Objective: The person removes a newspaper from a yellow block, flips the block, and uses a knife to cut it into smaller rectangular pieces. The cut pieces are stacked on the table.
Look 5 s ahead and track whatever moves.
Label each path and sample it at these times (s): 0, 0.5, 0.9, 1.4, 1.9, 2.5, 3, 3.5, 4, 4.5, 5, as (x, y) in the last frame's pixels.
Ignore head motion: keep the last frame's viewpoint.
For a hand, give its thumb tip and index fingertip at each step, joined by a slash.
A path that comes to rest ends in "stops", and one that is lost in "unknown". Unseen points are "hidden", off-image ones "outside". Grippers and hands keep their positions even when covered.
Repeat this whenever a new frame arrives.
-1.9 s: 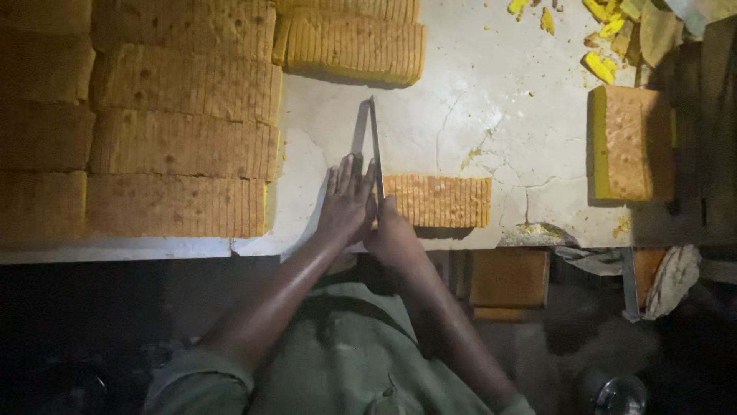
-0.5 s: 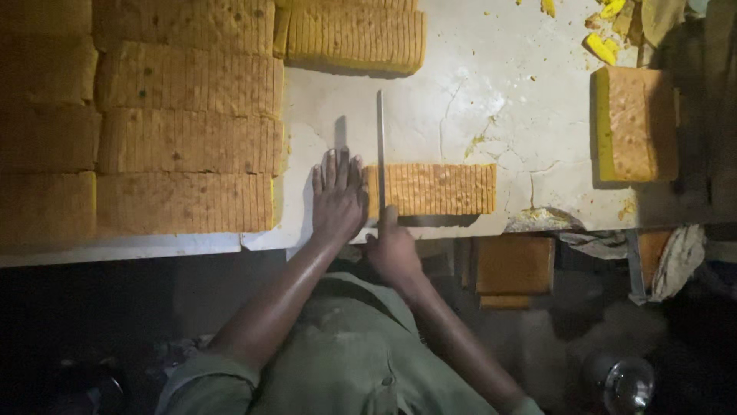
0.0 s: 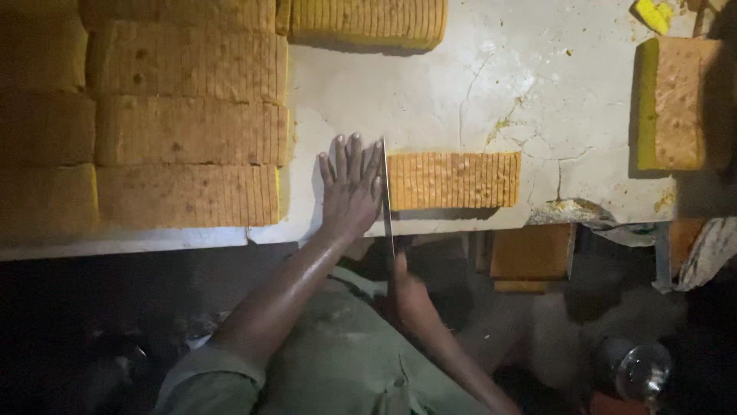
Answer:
long knife: (387, 210) (409, 159) (506, 179) (508, 132) (421, 20) (393, 0) outside outside outside (507, 34) outside
brown-topped yellow cake block: (447, 180) (459, 177) (459, 177) (457, 179) (364, 85) (347, 78) (341, 75) (353, 78) (348, 69) (456, 105) outside
brown-topped yellow cake block: (366, 22) (366, 22) (366, 22) (366, 22) (366, 22) (346, 4) (340, 0) (352, 0) outside (477, 39) outside
thin yellow cake slice: hidden (363, 153) (326, 151) (536, 39) (536, 39) (536, 39) (536, 39) (536, 39) (536, 39) (536, 39) hidden
left hand: (379, 179)/(375, 140) (370, 169)/(358, 150) (352, 153)/(335, 138) (421, 219)/(412, 153) (335, 121)/(316, 80) (335, 20)/outside (338, 70)/(308, 34) (309, 56)/(266, 5) (320, 57)/outside (418, 99)/(421, 23) outside
right hand: (390, 262)/(391, 263) (402, 248)/(414, 223) (497, 255)/(510, 230) (513, 205)/(515, 185) (432, 105)/(435, 91) (417, 76)/(420, 63) (415, 69)/(412, 31) (410, 63)/(408, 31) (415, 58)/(415, 35) (511, 109)/(524, 73) outside

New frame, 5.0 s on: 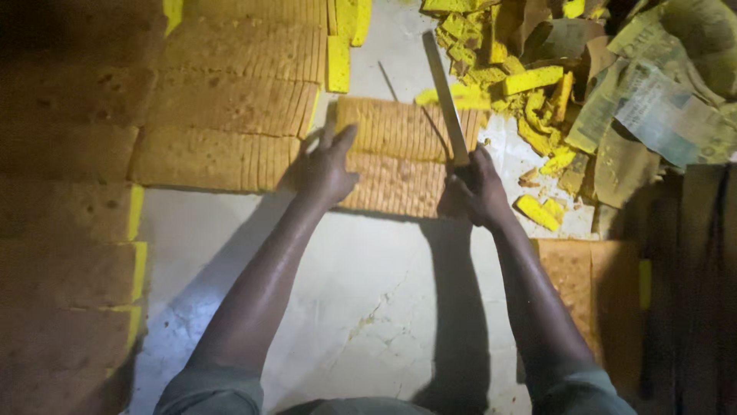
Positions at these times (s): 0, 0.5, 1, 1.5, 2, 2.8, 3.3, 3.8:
long knife: (447, 106) (360, 231) (344, 284) (573, 326) (586, 344) (487, 299) (454, 348) (400, 335)
brown-topped yellow cake block: (397, 187) (398, 169) stops
brown-topped yellow cake block: (405, 130) (412, 114) (412, 114) (412, 114) (412, 114) (412, 114) hidden hidden
brown-topped yellow cake block: (567, 294) (567, 294) (567, 294) (567, 294) (567, 294) (374, 375) (348, 393) (315, 394)
left hand: (356, 181)/(353, 128) (311, 321)/(308, 296) (258, 397)/(238, 364) (381, 396)/(379, 352) (515, 283)/(520, 248) (338, 361)/(308, 325) outside/(397, 347) (392, 384)/(387, 342)
right hand: (453, 178)/(466, 151) (390, 299)/(398, 276) (395, 325)/(394, 319) (550, 374)/(559, 369) (543, 400)/(546, 398) (480, 373)/(480, 355) outside/(456, 413) outside/(414, 394)

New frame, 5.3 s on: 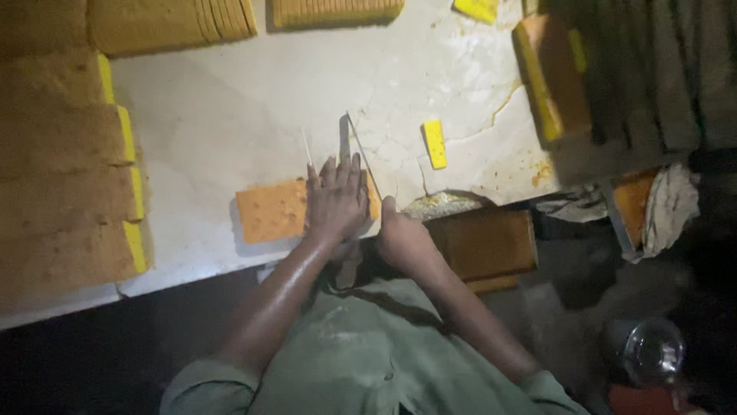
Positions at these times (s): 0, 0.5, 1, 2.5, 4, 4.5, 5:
long knife: (368, 167) (378, 209) (384, 223) (364, 179) (351, 175) (342, 156) (351, 175)
left hand: (364, 190)/(353, 155) (365, 190)/(351, 157) (362, 191)/(347, 155) (355, 190)/(341, 154) (348, 192)/(332, 156) (345, 188)/(328, 153) (342, 188)/(327, 155)
right hand: (385, 229)/(390, 210) (396, 279)/(399, 244) (391, 293)/(401, 251) (374, 254)/(385, 214) (363, 248)/(373, 218) (347, 239)/(364, 207) (354, 253)/(373, 218)

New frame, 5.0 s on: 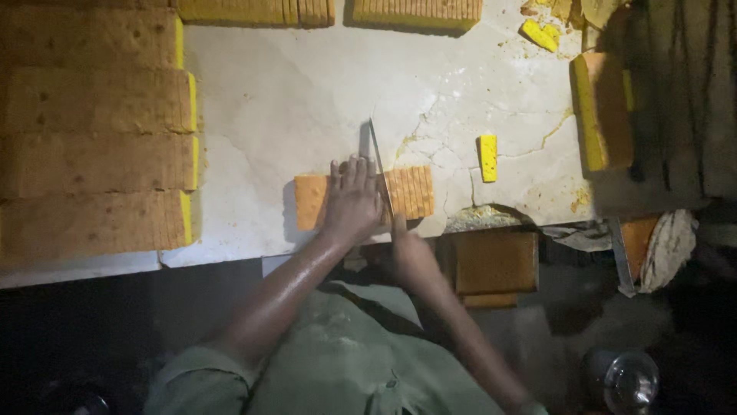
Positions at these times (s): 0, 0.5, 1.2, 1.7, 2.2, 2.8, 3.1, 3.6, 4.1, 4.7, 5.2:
long knife: (383, 176) (381, 194) (375, 180) (378, 198) (383, 228) (379, 225) (359, 175) (363, 212) (367, 222) (359, 212) (342, 161)
left hand: (378, 188)/(367, 154) (378, 191)/(366, 155) (373, 188)/(359, 154) (369, 191)/(357, 156) (364, 191)/(352, 156) (361, 192)/(350, 155) (355, 189)/(344, 155) (353, 193)/(341, 156) (352, 197)/(340, 160) (343, 200)/(333, 162) (341, 196)/(332, 159)
right hand: (377, 253)/(398, 220) (377, 277)/(396, 241) (377, 255)/(391, 221) (393, 285)/(399, 249) (386, 290)/(396, 259) (389, 254)/(388, 274) (359, 256)/(378, 222) (368, 286)/(379, 254) (362, 309)/(376, 255) (369, 317)/(376, 250) (345, 245)/(362, 219)

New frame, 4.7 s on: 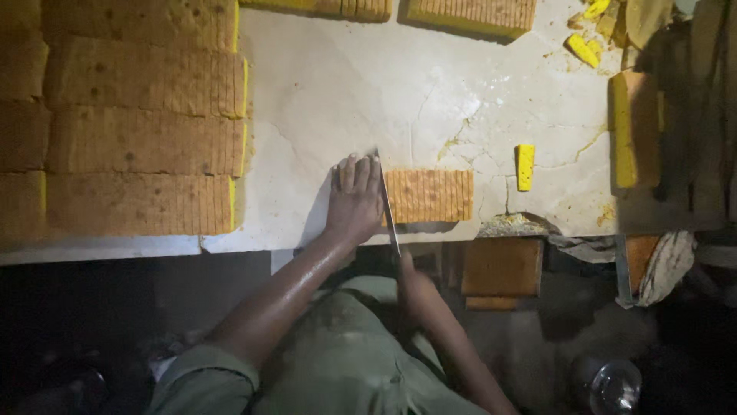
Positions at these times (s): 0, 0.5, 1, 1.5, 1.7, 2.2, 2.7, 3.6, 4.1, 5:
long knife: (388, 212) (379, 161) (379, 165) (374, 190) (371, 152) (374, 171) (372, 205) (367, 161) (365, 190) (443, 150)
left hand: (377, 198)/(371, 160) (376, 195)/(371, 157) (373, 197)/(368, 159) (371, 191)/(365, 157) (367, 191)/(365, 155) (367, 192)/(362, 155) (368, 194)/(361, 157) (362, 197)/(359, 159) (361, 193)/(353, 153) (344, 227)/(320, 187)
right hand: (391, 315)/(402, 250) (376, 243)/(392, 219) (372, 247)/(391, 209) (374, 264)/(389, 223) (366, 236)/(381, 203) (366, 247)/(382, 223) (367, 278)/(384, 256) (356, 233)/(375, 200) (348, 259)/(367, 251) (448, 217)/(454, 210)

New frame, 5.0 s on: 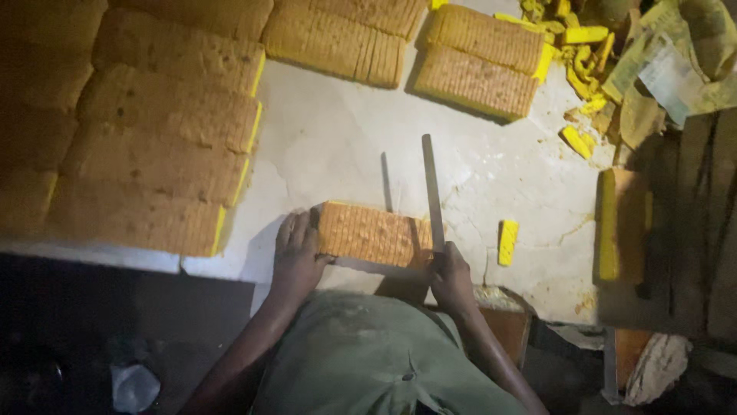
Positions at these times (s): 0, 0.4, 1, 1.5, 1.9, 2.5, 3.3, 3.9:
long knife: (434, 199) (401, 112) (464, 195) (586, 241) (605, 218) (515, 214) (442, 166) (426, 261)
brown-topped yellow cake block: (377, 236) (333, 93) (336, 110) stops
brown-topped yellow cake block: (623, 225) (623, 225) (623, 225) (623, 225) (569, 232) (405, 232) (424, 215) (447, 216)
left hand: (330, 260)/(313, 219) (292, 149)/(282, 120) (400, 267)/(414, 252) (536, 205)/(541, 175) (542, 245)/(540, 201) (393, 249)/(369, 201) (397, 272)/(408, 234) (414, 255)/(419, 221)
right hand: (432, 263)/(439, 258) (406, 176)/(404, 157) (444, 254)/(448, 238) (568, 305)/(588, 292) (566, 274)/(572, 260) (507, 283)/(510, 277) (434, 221)/(441, 213) (421, 322)/(426, 314)

